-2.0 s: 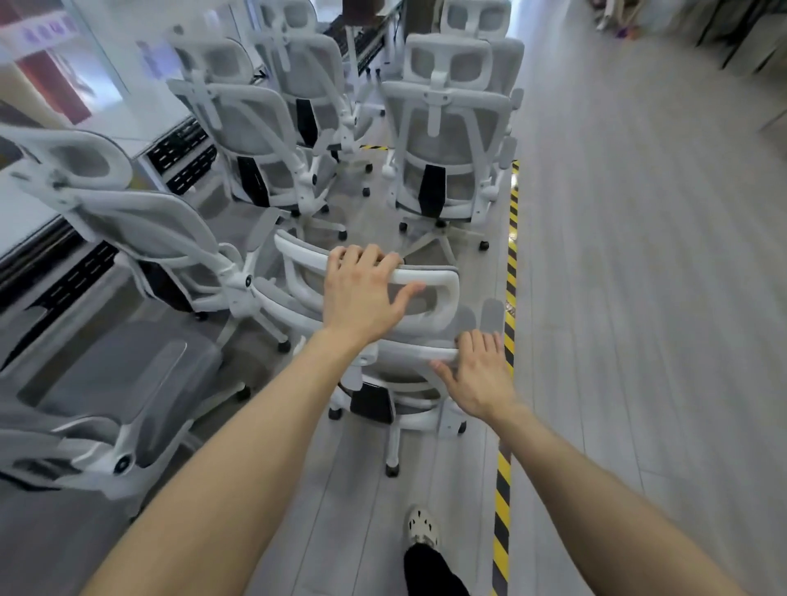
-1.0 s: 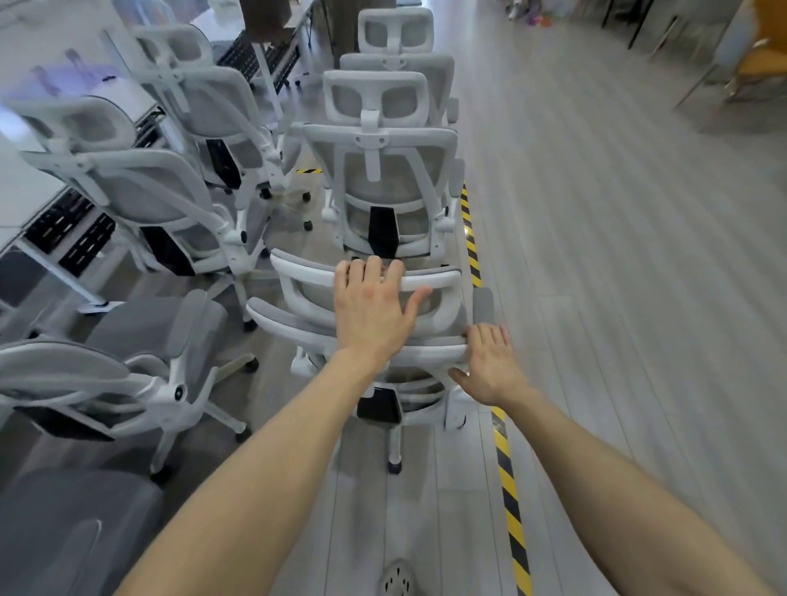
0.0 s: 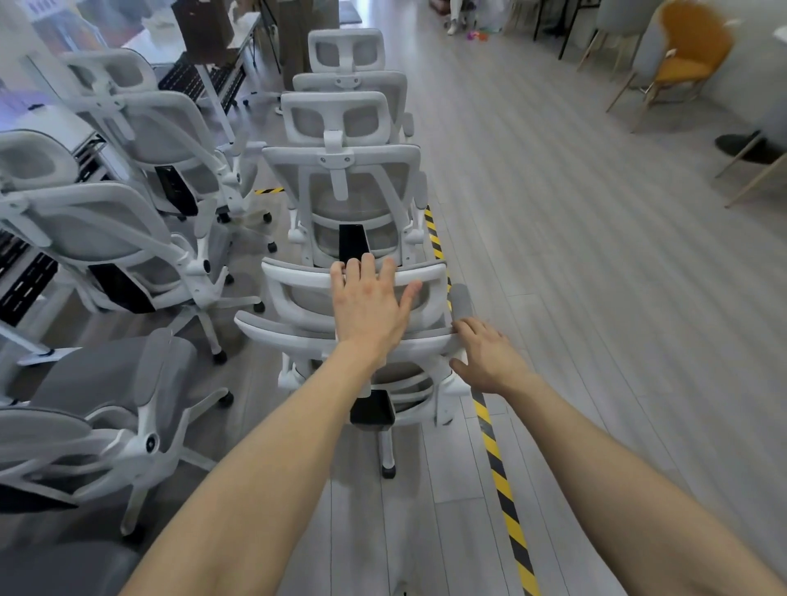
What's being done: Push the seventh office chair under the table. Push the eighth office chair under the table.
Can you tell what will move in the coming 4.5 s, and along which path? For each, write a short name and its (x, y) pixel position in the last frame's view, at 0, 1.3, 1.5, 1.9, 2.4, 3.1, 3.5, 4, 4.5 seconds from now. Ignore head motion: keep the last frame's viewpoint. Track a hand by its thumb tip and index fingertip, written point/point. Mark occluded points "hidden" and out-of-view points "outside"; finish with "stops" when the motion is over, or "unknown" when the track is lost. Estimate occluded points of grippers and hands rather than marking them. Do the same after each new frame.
left hand: (413, 278)/(385, 270) outside outside outside unknown
right hand: (450, 359)/(454, 329) outside outside unknown

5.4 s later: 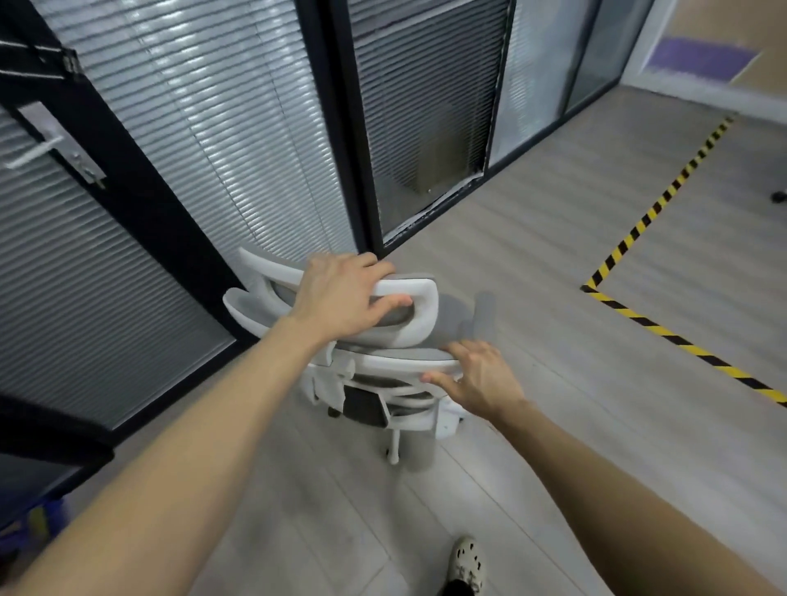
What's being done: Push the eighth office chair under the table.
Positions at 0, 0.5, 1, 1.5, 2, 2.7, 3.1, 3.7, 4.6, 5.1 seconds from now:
white mesh office chair: (375, 356) (428, 299) (496, 239) (576, 204) (653, 176) (770, 163) outside outside outside outside
left hand: (409, 291)/(387, 268) (486, 198)/(464, 186) (552, 132)/(540, 126) (635, 86)/(631, 84) (735, 48)/(730, 51) outside outside outside outside outside
right hand: (422, 370)/(442, 348) (481, 278)/(497, 272) (532, 198)/(554, 213) (604, 154)/(623, 172) (685, 116)/(703, 132) outside outside outside outside outside

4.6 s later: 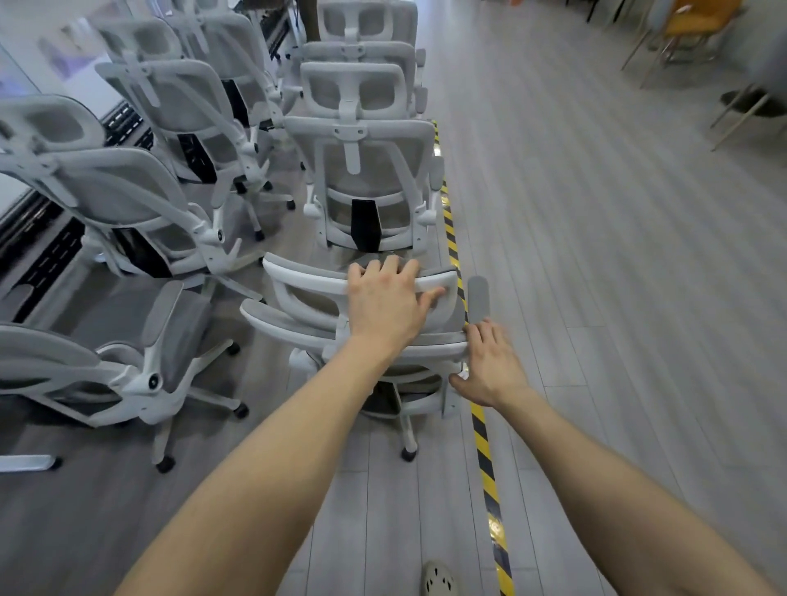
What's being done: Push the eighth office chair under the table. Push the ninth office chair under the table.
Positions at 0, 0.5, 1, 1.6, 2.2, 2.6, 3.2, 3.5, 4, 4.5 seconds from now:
white mesh office chair: (369, 350) (381, 350) (407, 325) (407, 325) (407, 325) (407, 325) (407, 325) hidden hidden hidden
white mesh office chair: (105, 362) (105, 362) (105, 362) (105, 362) (54, 368) (63, 364) (30, 384) (20, 388) (5, 386) (6, 384)
left hand: (438, 287)/(405, 281) (452, 284)/(414, 280) (275, 333)/(260, 326) outside outside outside outside outside outside outside
right hand: (449, 379)/(467, 336) (470, 366)/(474, 331) (367, 404)/(367, 387) (20, 451)/(28, 428) outside outside outside outside outside outside

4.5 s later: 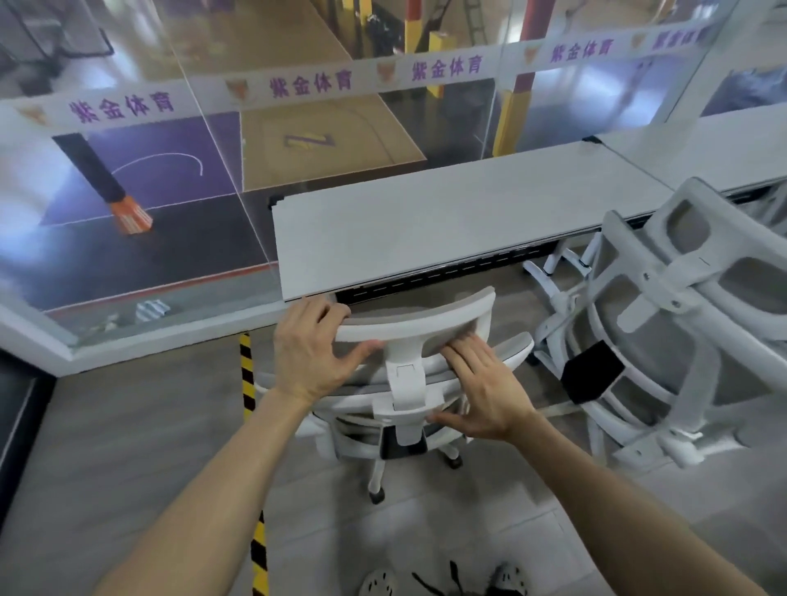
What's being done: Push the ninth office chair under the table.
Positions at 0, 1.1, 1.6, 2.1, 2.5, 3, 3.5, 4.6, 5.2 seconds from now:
white mesh office chair: (400, 387) (416, 391) (430, 389) (443, 382) (442, 383) (444, 386) (444, 377) (432, 380) (432, 380)
white mesh office chair: (670, 338) (670, 338) (670, 338) (670, 338) (670, 338) (670, 338) (670, 338) (665, 354) (679, 366)
left hand: (376, 330)/(343, 320) (440, 344)/(396, 344) (462, 338)/(415, 337) (484, 334)/(441, 332) (489, 335)/(443, 335) (490, 337)/(445, 335) (511, 321)/(465, 320) (774, 248)/(725, 225) outside/(758, 256)
right hand: (425, 410)/(445, 345) (478, 418)/(482, 354) (492, 415)/(497, 352) (517, 404)/(518, 344) (520, 407)/(519, 346) (520, 409)/(521, 349) (532, 395)/(530, 347) (750, 365)/(748, 362) outside

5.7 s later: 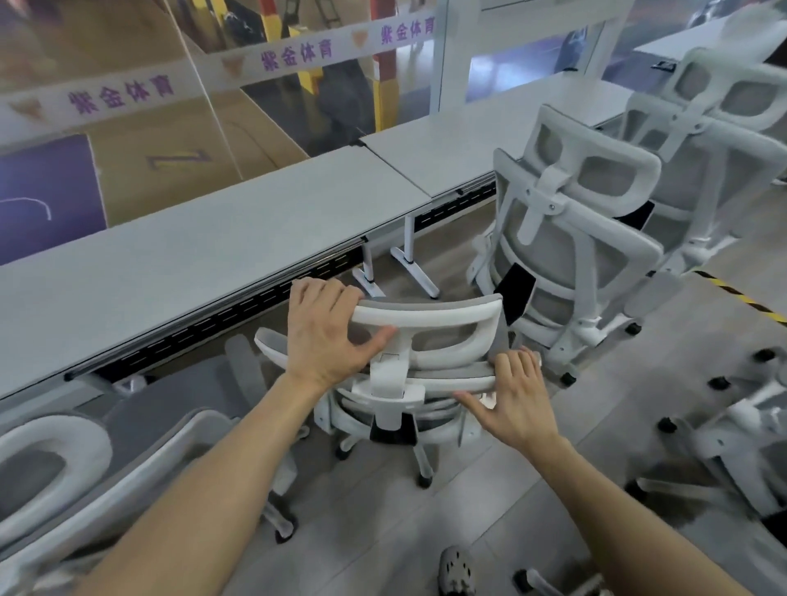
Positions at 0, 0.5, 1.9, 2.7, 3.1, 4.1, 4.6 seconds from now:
white mesh office chair: (400, 381) (408, 349) (408, 333) (425, 346) (413, 345) (399, 342) (398, 343)
left hand: (387, 317)/(351, 306) (413, 272)/(374, 274) (464, 232)/(431, 238) (496, 238)/(461, 245) (488, 235)/(454, 241) (471, 228)/(440, 230) (478, 229)/(448, 233)
right hand: (458, 387)/(498, 375) (472, 329)/(500, 314) (489, 287)/(500, 268) (509, 297)/(520, 271) (506, 292)/(512, 268) (495, 284)/(499, 263) (499, 286)/(502, 262)

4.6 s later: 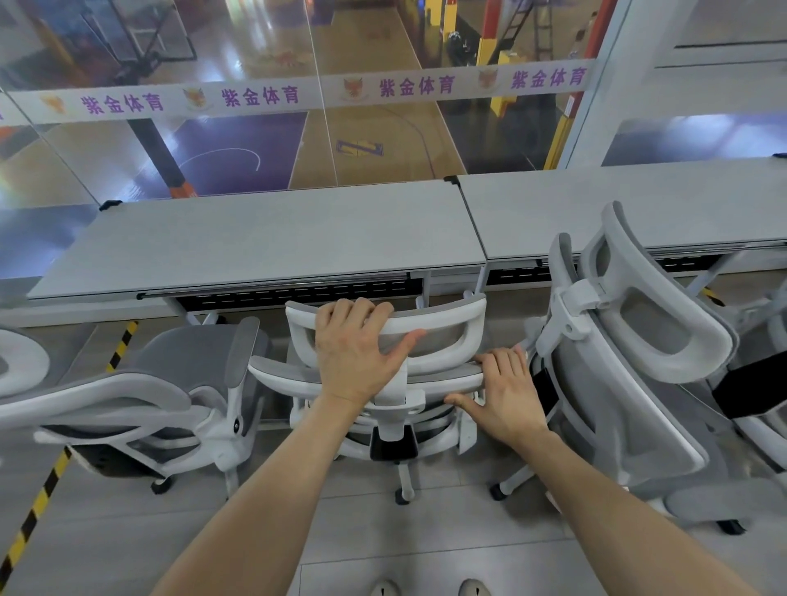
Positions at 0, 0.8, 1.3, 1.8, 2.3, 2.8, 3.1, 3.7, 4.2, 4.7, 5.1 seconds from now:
white mesh office chair: (393, 391) (353, 381) stops
white mesh office chair: (627, 375) (610, 381) (648, 395) (710, 419) (723, 413) (732, 382) (725, 342) (771, 331) outside outside outside
left hand: (415, 324)/(384, 313) (554, 328)/(545, 306) (658, 289)/(638, 257) (749, 334)/(688, 308) outside/(734, 320) outside/(766, 294) outside/(762, 263) outside/(780, 262) outside outside outside
right hand: (447, 392)/(480, 366) (618, 413)/(657, 405) (634, 406)/(654, 421) (729, 446)/(776, 464) outside outside (786, 365)/outside outside outside outside outside

